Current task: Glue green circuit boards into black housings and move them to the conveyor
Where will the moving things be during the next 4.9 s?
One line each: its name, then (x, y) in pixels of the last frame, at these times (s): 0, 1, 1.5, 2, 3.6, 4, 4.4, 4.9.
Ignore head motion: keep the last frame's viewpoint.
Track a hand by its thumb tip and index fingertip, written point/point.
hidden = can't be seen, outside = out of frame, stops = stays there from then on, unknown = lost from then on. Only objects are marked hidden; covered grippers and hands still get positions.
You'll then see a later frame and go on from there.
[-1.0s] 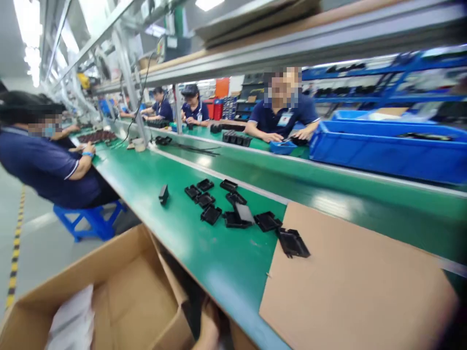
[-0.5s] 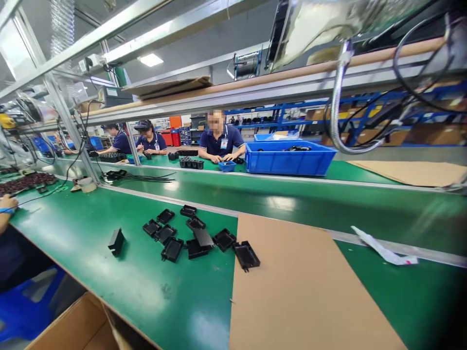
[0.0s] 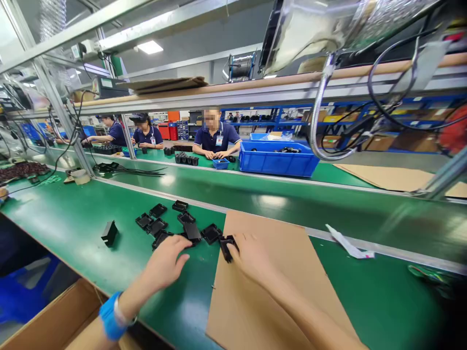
black plastic housing: (228, 247) (271, 336) (282, 328) (277, 321) hidden hidden hidden outside
black plastic housing: (211, 233) (257, 295) (270, 291) (272, 283) stops
black plastic housing: (192, 231) (258, 254) (275, 265) stops
black plastic housing: (183, 240) (183, 240) (183, 240) (185, 236) hidden (294, 248) (316, 268) (316, 268)
black plastic housing: (186, 219) (186, 219) (186, 219) (186, 219) hidden (289, 237) (286, 242) (286, 242)
bunch of green circuit boards with black cables: hidden hidden hidden hidden outside hidden outside (386, 320)
left hand: (187, 255)/(190, 242) (265, 240)/(249, 247) (219, 242)/(218, 237) (186, 231)/(189, 225) unknown
right hand: (230, 258)/(230, 253) (275, 309)/(268, 316) (282, 303)/(277, 306) (281, 304)/(276, 305) outside unknown

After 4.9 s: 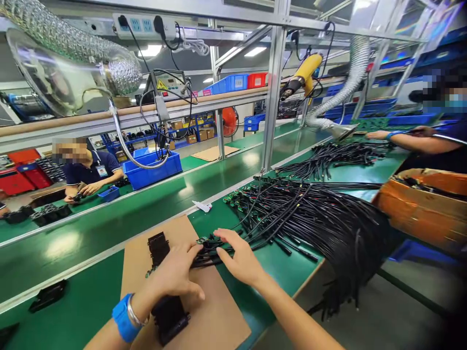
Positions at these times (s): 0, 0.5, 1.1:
bunch of green circuit boards with black cables: (205, 247) (190, 207) (159, 150)
left hand: (202, 283)/(202, 243) (181, 216)/(189, 201) (160, 163)/(162, 145)
right hand: (221, 247)/(213, 233) (243, 212)/(239, 198) (232, 217)/(186, 221)

